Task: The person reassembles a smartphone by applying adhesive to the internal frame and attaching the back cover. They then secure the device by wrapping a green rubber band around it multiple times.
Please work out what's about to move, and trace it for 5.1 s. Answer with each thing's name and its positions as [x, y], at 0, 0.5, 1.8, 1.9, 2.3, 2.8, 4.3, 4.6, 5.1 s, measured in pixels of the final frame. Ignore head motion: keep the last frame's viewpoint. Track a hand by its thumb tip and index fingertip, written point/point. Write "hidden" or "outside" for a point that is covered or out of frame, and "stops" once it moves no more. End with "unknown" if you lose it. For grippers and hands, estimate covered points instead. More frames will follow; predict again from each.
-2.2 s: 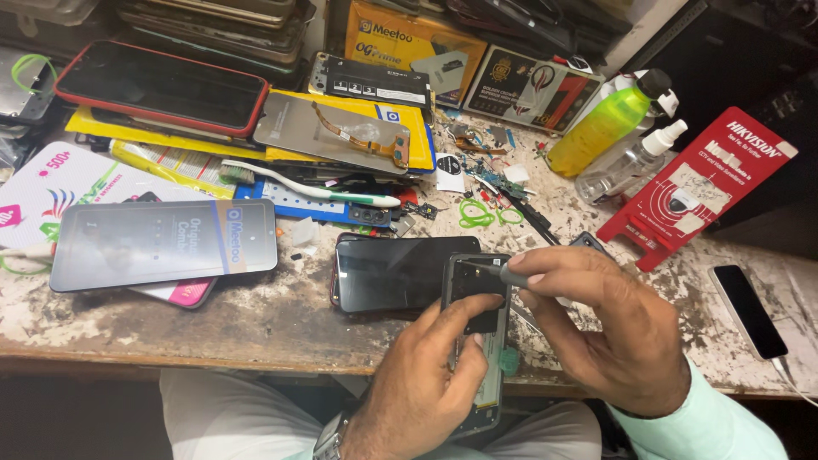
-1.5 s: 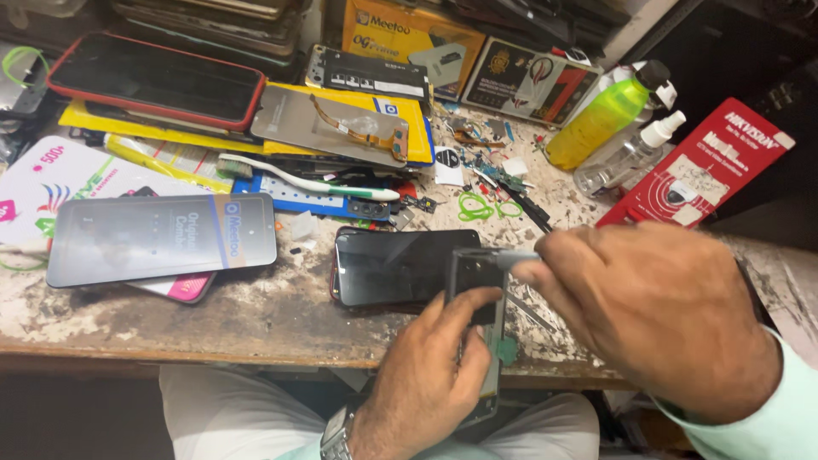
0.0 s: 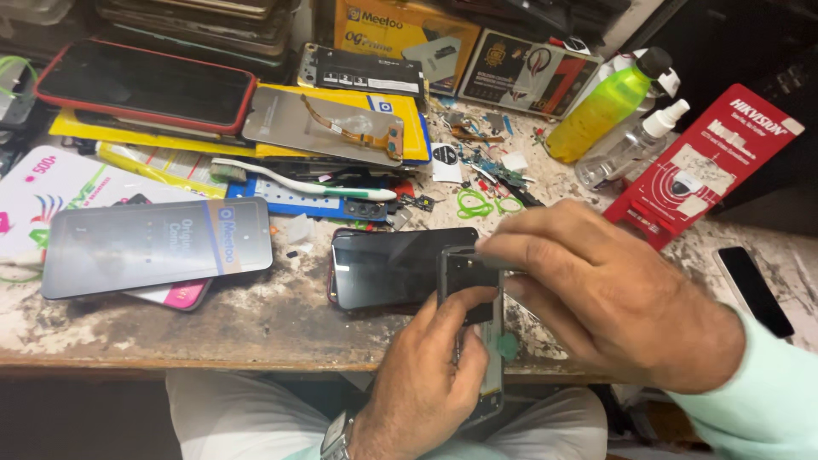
opened smartphone with exposed battery: [476, 335] [472, 334] [376, 308] [377, 310] [386, 300] [385, 306] [429, 330] [419, 341] [484, 351]
small silver screwdriver: [496, 259] [598, 258] [556, 315] [558, 316] [577, 311] stops
gray phone back cover: [628, 276] [628, 276] [628, 276] [628, 276] [628, 276] [629, 277] [644, 288] [639, 297] [573, 355]
left hand: [476, 330]/[489, 290] [462, 339]/[477, 309] [382, 311]/[313, 250] [381, 312]/[310, 252] [384, 309]/[325, 254] [385, 312]/[326, 255] [421, 326]/[405, 267] [411, 336]/[394, 277] [508, 358]/[497, 333]
right hand: [514, 287]/[498, 242] [608, 280]/[617, 255] [564, 329]/[575, 314] [563, 330]/[573, 316] [619, 310]/[628, 295] [622, 315]/[661, 265] [662, 306]/[673, 277] [657, 300]/[672, 279] [599, 364]/[610, 327]

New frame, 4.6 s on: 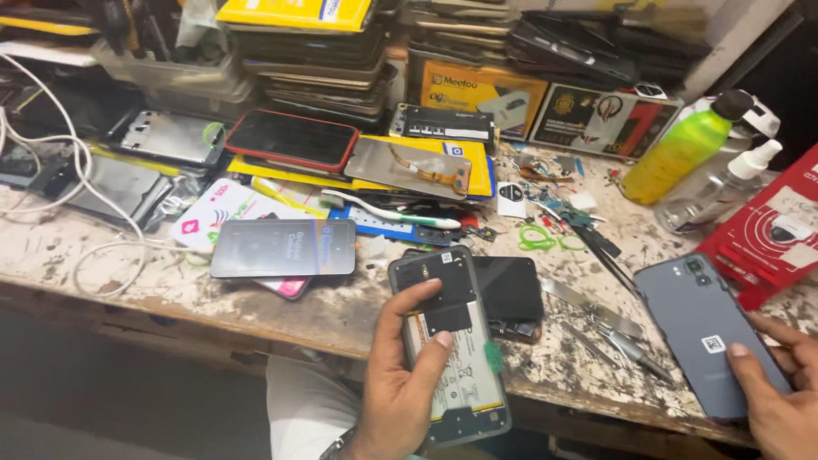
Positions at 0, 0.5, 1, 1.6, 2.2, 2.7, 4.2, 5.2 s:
opened smartphone with exposed battery: [450, 345] [510, 361] [524, 378] [517, 392] [496, 362] [457, 339] [178, 370] [273, 364]
gray phone back cover: [707, 335] [607, 371] [637, 398] [606, 419] [571, 395] hidden hidden hidden
yellow T7000 glue tube: [289, 195] [289, 195] [289, 195] [289, 195] hidden hidden hidden [204, 167]
left hand: [444, 340]/[431, 289] [532, 369]/[525, 346] [545, 389]/[553, 354] [532, 396]/[543, 366] [515, 375]/[518, 355] [480, 353]/[481, 323] [200, 370]/[196, 351] [292, 373]/[287, 360]
right hand: [732, 340]/[753, 318] [635, 389]/[648, 353] [615, 335]/[620, 317] outside [722, 317]/[740, 286] unknown

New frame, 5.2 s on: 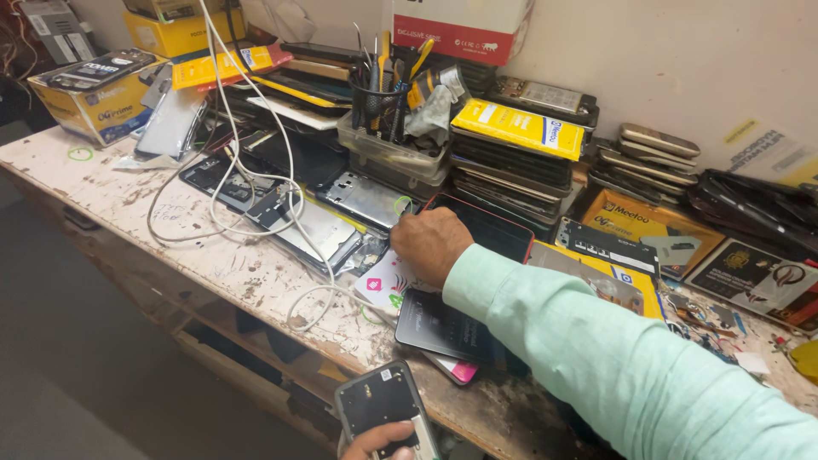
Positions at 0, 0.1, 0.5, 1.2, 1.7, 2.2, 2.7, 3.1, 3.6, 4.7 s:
opened smartphone with exposed battery: [392, 428] [392, 426] [392, 432] [416, 443] outside outside outside outside outside outside
yellow T7000 glue tube: [415, 236] [415, 237] [413, 239] [498, 218] outside outside outside outside outside outside
small blue glue cap: hidden hidden hidden [479, 154] outside outside outside outside stops
left hand: [408, 445]/[405, 429] [409, 447]/[406, 431] [411, 451]/[409, 435] [428, 456]/[429, 435] outside outside outside outside outside outside
right hand: [415, 249]/[415, 245] [420, 251]/[421, 248] [426, 247]/[420, 239] [478, 153]/[469, 141] outside outside outside outside outside outside

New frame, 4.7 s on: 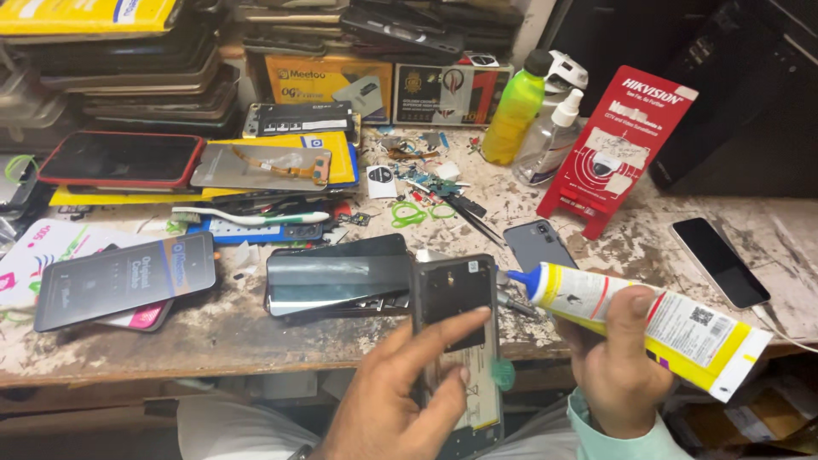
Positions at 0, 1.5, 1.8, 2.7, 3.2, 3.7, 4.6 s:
opened smartphone with exposed battery: [460, 353] [438, 348] [433, 345] [407, 326] [394, 312] [380, 302] [367, 291]
yellow T7000 glue tube: [645, 322] [600, 317] [598, 324] [581, 338] [578, 350] [569, 366] [566, 392]
left hand: [457, 382]/[479, 315] [438, 370]/[459, 314] [433, 363]/[449, 304] [414, 344]/[423, 282] [402, 325]/[407, 266] [391, 313]/[393, 254] [378, 303]/[376, 243]
right hand: [636, 295]/[597, 281] [575, 284]/[563, 277] [568, 288]/[556, 297] [549, 305]/[541, 324] [545, 314]/[540, 337] [535, 325]/[545, 355] [534, 360]/[545, 367]

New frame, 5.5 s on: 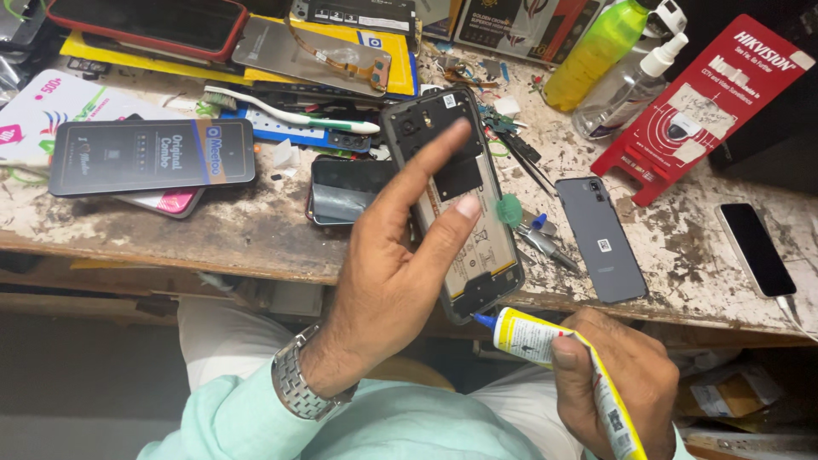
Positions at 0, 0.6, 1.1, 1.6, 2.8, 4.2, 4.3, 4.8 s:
opened smartphone with exposed battery: [454, 204] [459, 205] [463, 215] [467, 231] [489, 269] [379, 291] [360, 287] [397, 270]
yellow T7000 glue tube: [575, 358] [566, 348] [558, 324] [553, 302] [566, 248] [391, 304] [371, 314] [410, 309]
left hand: [466, 210]/[454, 128] [413, 214]/[362, 103] [412, 236]/[375, 117] [423, 256]/[394, 132] [448, 290]/[422, 161] [374, 331]/[387, 300] [350, 324]/[365, 301] [395, 301]/[407, 293]
right hand: [555, 331]/[565, 344] [542, 321]/[546, 329] [533, 296]/[535, 307] [531, 272]/[539, 292] [542, 214]/[552, 247] [420, 339]/[420, 334] [426, 347]/[424, 340] [532, 217]/[545, 212]

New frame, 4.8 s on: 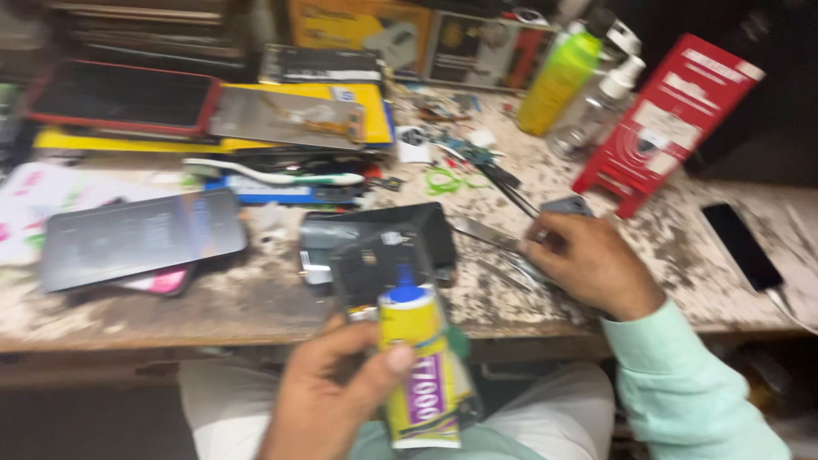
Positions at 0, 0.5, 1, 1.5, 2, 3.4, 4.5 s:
opened smartphone with exposed battery: [399, 326] [432, 343] [433, 351] [432, 350] [433, 351] [406, 315] [419, 319]
gray phone back cover: [575, 217] [575, 217] [575, 217] [575, 217] [575, 217] [575, 217] [681, 221]
yellow T7000 glue tube: [417, 364] [454, 384] [461, 391] [457, 390] [456, 392] [672, 263] hidden
small blue glue cap: [528, 245] [537, 246] [489, 263] [484, 270] [485, 268] [648, 237] hidden
left hand: [401, 360]/[412, 346] [452, 384]/[456, 368] [459, 394]/[463, 375] [456, 390]/[462, 369] [455, 389]/[459, 374] [403, 316]/[323, 206] [416, 323]/[364, 234]
right hand: [526, 249]/[538, 243] [557, 254]/[551, 223] [510, 267]/[494, 238] [503, 273]/[490, 242] [505, 275]/[493, 245] [629, 274]/[664, 237] [681, 253]/[677, 232]

